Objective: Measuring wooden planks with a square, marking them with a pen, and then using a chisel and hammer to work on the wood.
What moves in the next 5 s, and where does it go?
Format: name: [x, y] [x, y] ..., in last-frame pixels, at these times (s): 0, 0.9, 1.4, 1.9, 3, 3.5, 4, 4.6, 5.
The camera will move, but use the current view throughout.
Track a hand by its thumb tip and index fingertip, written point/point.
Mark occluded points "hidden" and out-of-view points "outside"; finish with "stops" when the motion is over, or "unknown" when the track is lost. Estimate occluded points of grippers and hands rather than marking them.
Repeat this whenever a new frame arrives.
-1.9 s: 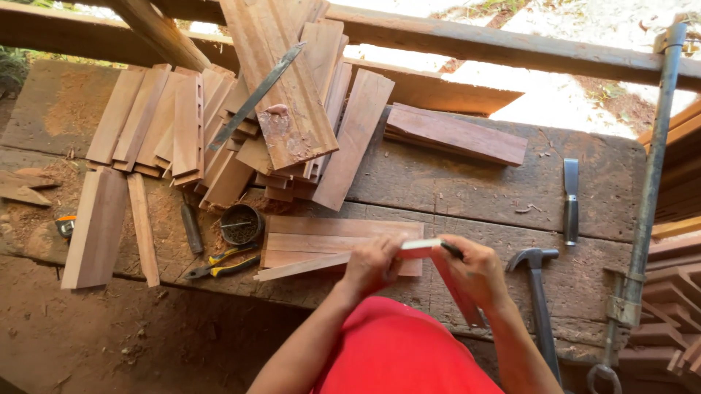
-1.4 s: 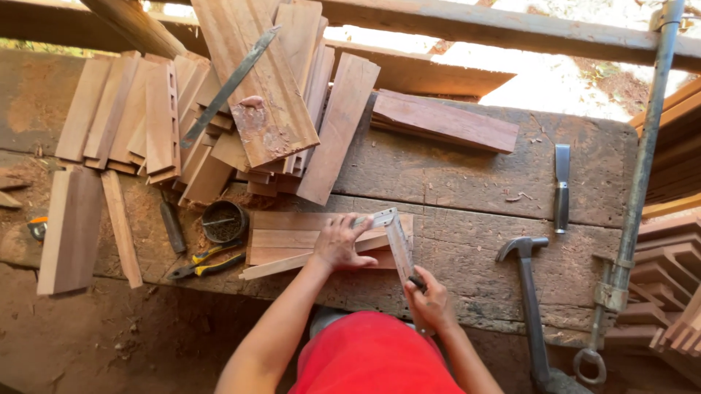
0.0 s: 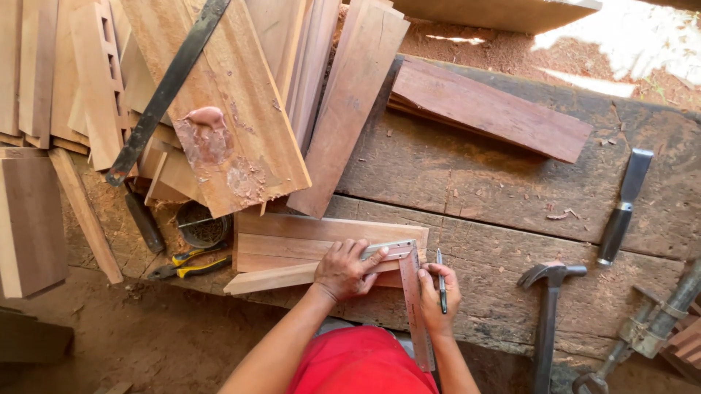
metal try square: [411, 285] [411, 286] [411, 288] [411, 287] [413, 280] [466, 285] [434, 274] [414, 273] [413, 273]
black and silver pen: [441, 282] [440, 285] [455, 294] [440, 289] [430, 329] [466, 337] [440, 315] [424, 315] [430, 310]
narrow wooden plank with tenon: [312, 273] [311, 272] [311, 274] [312, 274] [311, 281] [322, 280] [325, 278] [327, 275] [328, 273]
left hand: [373, 275]/[388, 249] [372, 276]/[388, 249] [372, 277]/[387, 252] [372, 275]/[388, 251] [374, 280]/[386, 252] [353, 277]/[354, 263] [365, 255]/[360, 232] [390, 277]/[391, 238] [389, 276]/[393, 242]
right hand: [422, 272]/[429, 267] [423, 272]/[427, 268] [450, 282]/[446, 266] [432, 279]/[431, 268] [420, 315]/[425, 301] [444, 329]/[471, 312] [421, 312]/[448, 292] [409, 313]/[432, 292] [411, 309]/[433, 290]

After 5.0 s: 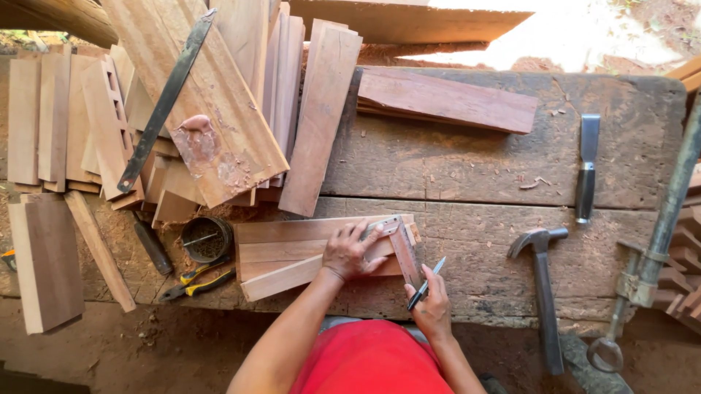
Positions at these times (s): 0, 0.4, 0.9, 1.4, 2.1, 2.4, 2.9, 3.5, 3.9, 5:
black and silver pen: [426, 283] [420, 272] [419, 270] [444, 274] [438, 257] [438, 255] [436, 255] [433, 256] [433, 258] [448, 298]
right hand: [408, 286]/[425, 265] [400, 276]/[419, 255] [402, 272]/[418, 250] [429, 267]/[437, 252] [433, 250]/[429, 242] [434, 249]/[429, 242] [431, 249]/[427, 241] [426, 249]/[426, 240] [425, 249]/[425, 241] [438, 283]/[442, 270]

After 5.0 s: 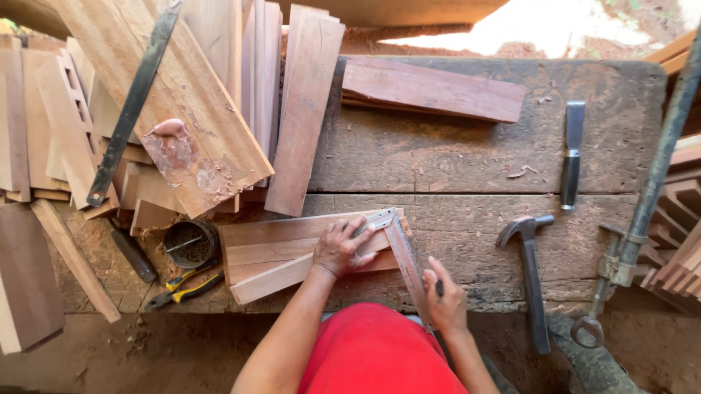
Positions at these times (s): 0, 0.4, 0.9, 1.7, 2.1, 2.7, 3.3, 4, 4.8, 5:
metal try square: [403, 252] [406, 243] [462, 219] [460, 217] [461, 214] [447, 211] [464, 223] [459, 221] [495, 227] [482, 234]
black and silver pen: [439, 287] [433, 277] [471, 258] [469, 256] [469, 253] [463, 246] [421, 240] [474, 264] [503, 279] [503, 277]
narrow wooden plank with tenon: [318, 264] [314, 308] [317, 317] [327, 354] [327, 336] [321, 332] stops
narrow wooden plank with tenon: [291, 250] [291, 250] [291, 250] [291, 250] [291, 250] [291, 250] [317, 245] [319, 286] [324, 279] [323, 286]
left hand: [372, 254]/[372, 228] [370, 265]/[357, 231] [314, 284]/[305, 262] [313, 302]/[326, 292] [323, 301]/[325, 289] [274, 272]/[266, 262] [241, 243]/[229, 241] [325, 290]/[304, 260] [334, 283]/[334, 267] [339, 288]/[334, 268]
right hand: [428, 273]/[432, 260] [413, 284]/[432, 262] [448, 259]/[474, 242] [445, 259]/[468, 242] [446, 257]/[467, 241] [438, 250]/[459, 234] [408, 245]/[413, 227] [450, 265]/[465, 252] [462, 275]/[499, 258] [464, 273]/[494, 255]

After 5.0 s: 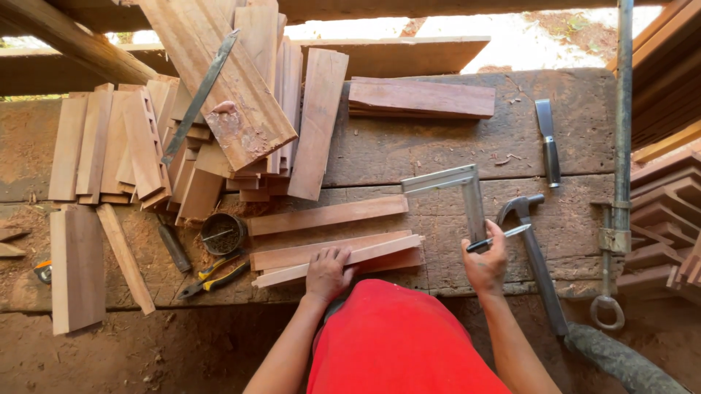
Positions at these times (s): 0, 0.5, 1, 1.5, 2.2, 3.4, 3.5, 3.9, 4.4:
metal try square: [472, 199] [418, 205] [406, 221] [399, 212] stops
black and silver pen: [498, 239] [530, 225] [435, 269] [428, 262] [423, 266] [468, 252] [471, 249] [442, 247] [439, 263]
left hand: [353, 268]/[347, 248] [389, 254]/[388, 241] [397, 279]/[395, 255] [400, 271]/[407, 240] [397, 268]/[410, 244] stops
right hand: [464, 241]/[488, 221] [473, 220]/[499, 209] [422, 264]/[420, 252] [415, 257]/[413, 250] [411, 259]/[410, 248] [466, 243]/[456, 235] [472, 240]/[460, 233] [437, 244]/[433, 233] [429, 255]/[427, 248]

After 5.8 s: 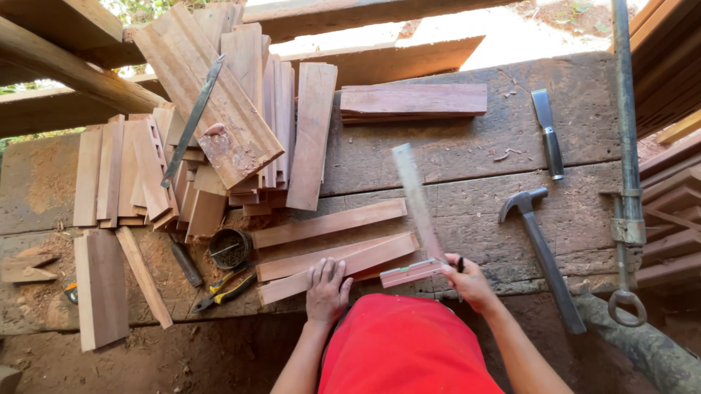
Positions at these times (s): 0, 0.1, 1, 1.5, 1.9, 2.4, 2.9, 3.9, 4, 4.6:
metal try square: [423, 224] [407, 223] [394, 217] [394, 218] [394, 217] [393, 218] [392, 219] [421, 222] [438, 222] [453, 220]
black and silver pen: [460, 266] [447, 264] [431, 260] [431, 260] [432, 259] [439, 241] [435, 262] [463, 256] [478, 258] [489, 266]
left hand: [350, 279]/[343, 261] [360, 277]/[348, 258] [397, 276]/[406, 242] [396, 276]/[406, 242] [394, 274]/[405, 242] [393, 274]/[403, 242] [392, 275]/[403, 242] [338, 283]/[330, 255] [332, 285]/[326, 262] [330, 275]/[330, 254]
right hand: [442, 267]/[437, 260] [431, 268]/[425, 262] [415, 261]/[409, 255] [414, 262]/[408, 257] [418, 260]/[416, 253] [439, 234]/[434, 231] [426, 259]/[427, 253] [447, 253]/[444, 252] [464, 252]/[460, 246] [475, 256]/[471, 250]

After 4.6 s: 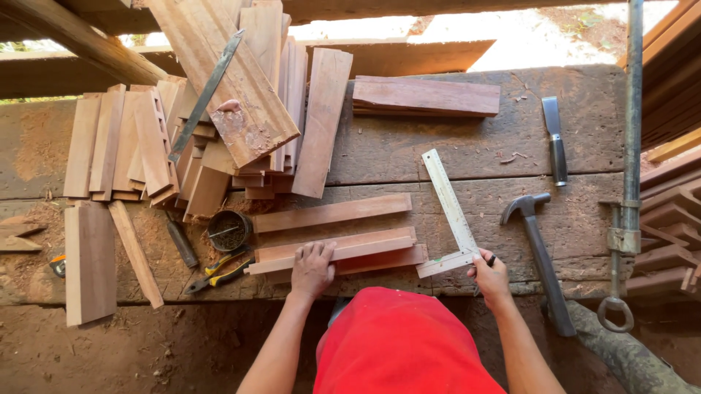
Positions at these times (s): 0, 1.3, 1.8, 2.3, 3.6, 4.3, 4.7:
metal try square: [456, 219] [453, 218] [453, 219] [454, 221] [453, 219] [391, 207] [397, 203]
black and silver pen: [487, 266] [483, 266] [484, 265] [484, 266] [484, 263] [436, 250] [433, 253]
narrow wooden plank with tenon: [332, 254] [330, 233] [331, 226] [331, 232] stops
narrow wooden plank with tenon: [332, 212] [332, 212] [332, 212] [334, 215] [340, 257] stops
left hand: [331, 265]/[333, 244] [334, 242]/[327, 227] [341, 218]/[339, 205] [351, 215]/[338, 208] [359, 260]/[361, 242] [406, 273]/[408, 230] [400, 260]/[412, 232]
right hand: [475, 255]/[471, 250] [471, 256]/[468, 251] [471, 256]/[469, 251] [472, 257]/[469, 252] [471, 256]/[469, 251] [418, 250]/[412, 245] [416, 248]/[409, 241]

